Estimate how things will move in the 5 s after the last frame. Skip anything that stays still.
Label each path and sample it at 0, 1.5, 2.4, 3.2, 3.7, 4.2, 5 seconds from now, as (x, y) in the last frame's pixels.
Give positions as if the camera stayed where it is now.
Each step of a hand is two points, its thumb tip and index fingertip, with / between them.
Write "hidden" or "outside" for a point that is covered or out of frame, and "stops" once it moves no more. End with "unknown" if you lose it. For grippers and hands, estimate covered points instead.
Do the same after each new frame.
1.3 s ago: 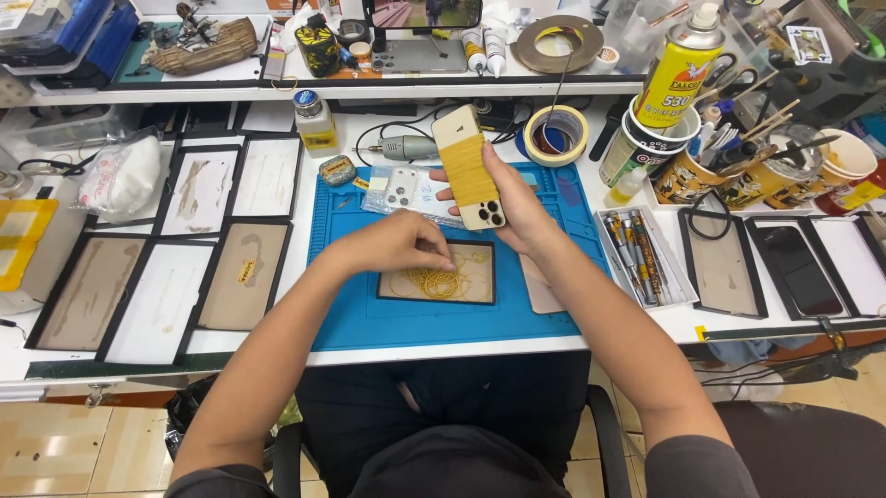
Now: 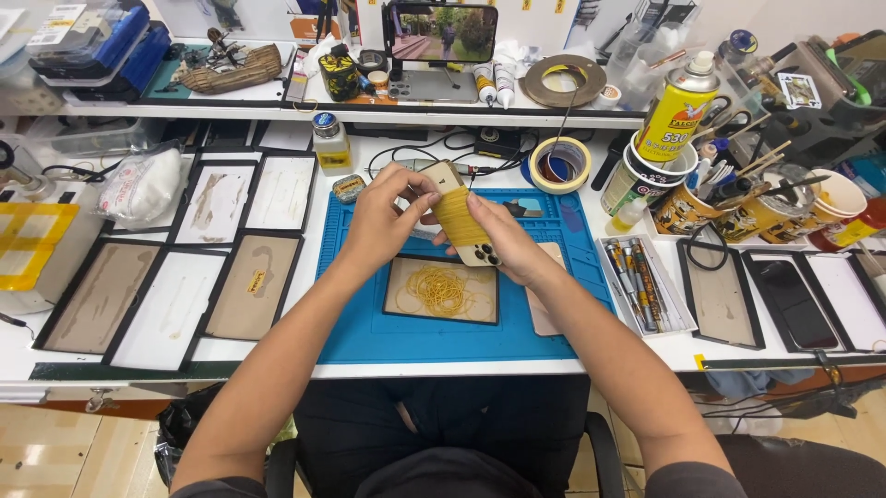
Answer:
gold phone wrapped in rubber bands: (458, 214) (457, 215) (462, 211) (449, 223) (477, 195) (469, 204) (457, 219)
left hand: (438, 194)/(434, 192) (436, 197)/(434, 193) (441, 195)/(437, 195) (382, 158)/(390, 161) (452, 266)/(460, 264) (451, 229)/(451, 226) (437, 199)/(433, 195)
right hand: (466, 193)/(434, 196) (464, 196)/(434, 194) (471, 192)/(437, 190) (457, 210)/(430, 207) (493, 172)/(460, 178) (481, 179)/(452, 184) (464, 196)/(431, 201)

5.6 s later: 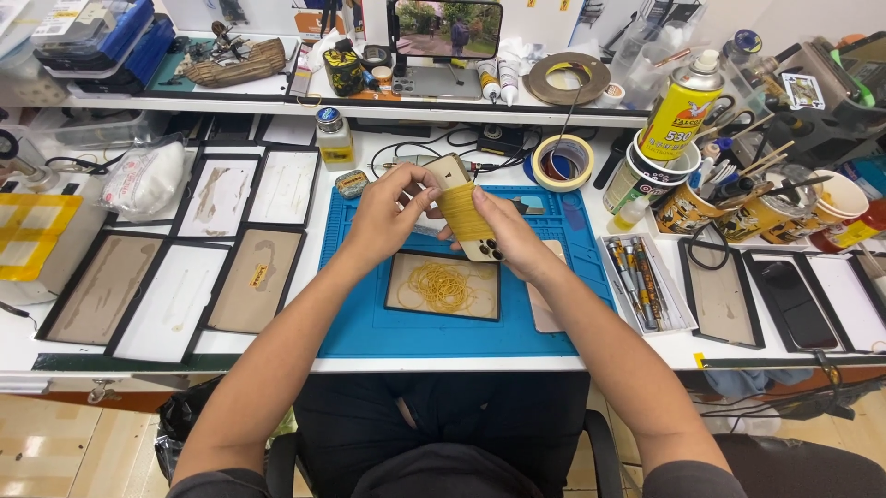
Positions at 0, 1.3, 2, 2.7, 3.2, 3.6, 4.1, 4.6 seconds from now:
gold phone wrapped in rubber bands: (462, 209) (479, 190) (472, 197) (471, 197) (473, 196) stops
left hand: (436, 185)/(436, 186) (443, 209)/(446, 207) (462, 245)/(444, 250) (448, 260)/(443, 254) (447, 258)/(444, 254) (453, 265)/(460, 261) (445, 252)/(448, 247) (465, 301)/(468, 290)
right hand: (471, 186)/(437, 192) (495, 166)/(461, 175) (486, 170)/(455, 178) (486, 172)/(452, 181) (489, 170)/(454, 180) stops

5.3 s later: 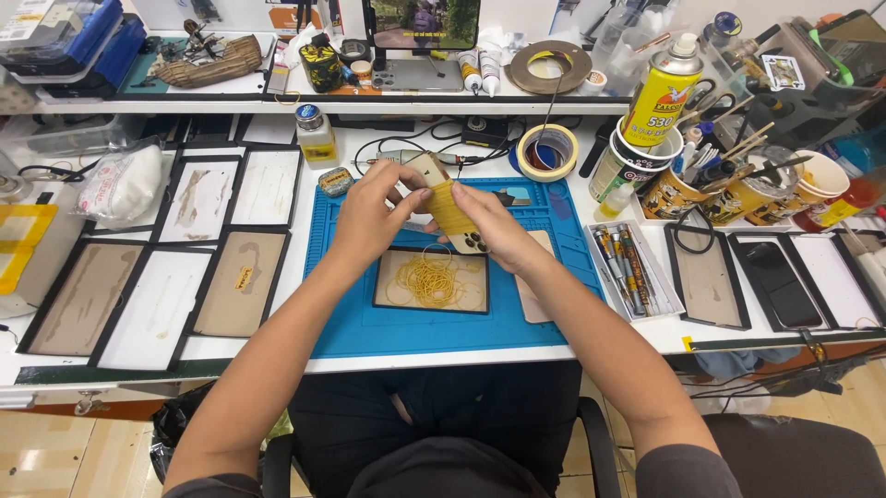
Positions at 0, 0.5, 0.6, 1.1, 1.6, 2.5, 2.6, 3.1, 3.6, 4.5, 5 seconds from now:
gold phone wrapped in rubber bands: (447, 205) (445, 207) (446, 207) (444, 206) (447, 203) (444, 205) (444, 205) (445, 205) (448, 200) (424, 201) (441, 200)
yellow rubber band: hidden hidden hidden hidden hidden hidden hidden hidden hidden (377, 167) (357, 146)
left hand: (425, 190)/(422, 184) (423, 192)/(421, 188) (425, 191)/(423, 186) (424, 191)/(423, 186) (422, 187)/(422, 183) (425, 189)/(422, 187) (424, 188)/(421, 186) (425, 190)/(423, 186) (421, 185)/(422, 184) (363, 149)/(370, 153) (339, 135)/(346, 140)
right hand: (450, 181)/(422, 185) (451, 184)/(419, 189) (452, 186)/(421, 189) (450, 187)/(423, 187) (453, 183)/(427, 181) (451, 188)/(424, 188) (452, 188)/(425, 188) (451, 189)/(425, 187) (458, 180)/(429, 181) (433, 207)/(415, 182) (441, 199)/(430, 179)

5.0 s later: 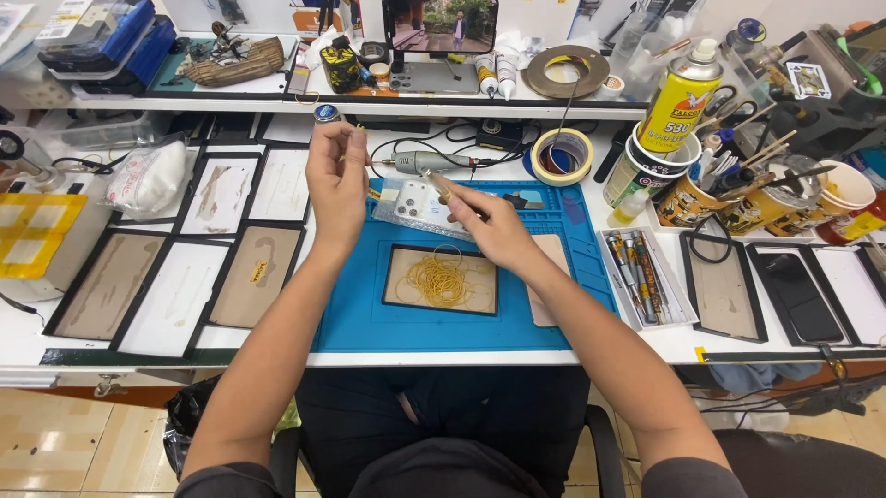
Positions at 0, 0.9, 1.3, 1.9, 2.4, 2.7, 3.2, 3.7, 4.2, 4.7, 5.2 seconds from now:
gold phone wrapped in rubber bands: (453, 199) (459, 184) (460, 185) (457, 213) (457, 211) (458, 207) (455, 205) (456, 194) (454, 198) (437, 197) (472, 190)
yellow rubber band: (371, 144) (449, 261) hidden hidden hidden hidden hidden hidden hidden hidden hidden
left hand: (355, 132)/(361, 138) (454, 265)/(459, 268) (452, 250)/(437, 257) (438, 192)/(433, 186) (437, 192)/(436, 190) (435, 186)/(437, 188) (440, 190)/(444, 185) (439, 199)/(443, 195) (421, 174)/(425, 177) (390, 150)/(393, 153) (426, 191)/(426, 187)
right hand: (452, 198)/(442, 178) (467, 180)/(457, 166) (466, 181)/(456, 167) (436, 212)/(428, 205) (438, 218)/(432, 202) (439, 210)/(434, 197) (448, 199)/(433, 191) (445, 199)/(442, 168) (446, 205)/(442, 169) (435, 217)/(430, 180) (466, 180)/(455, 181)

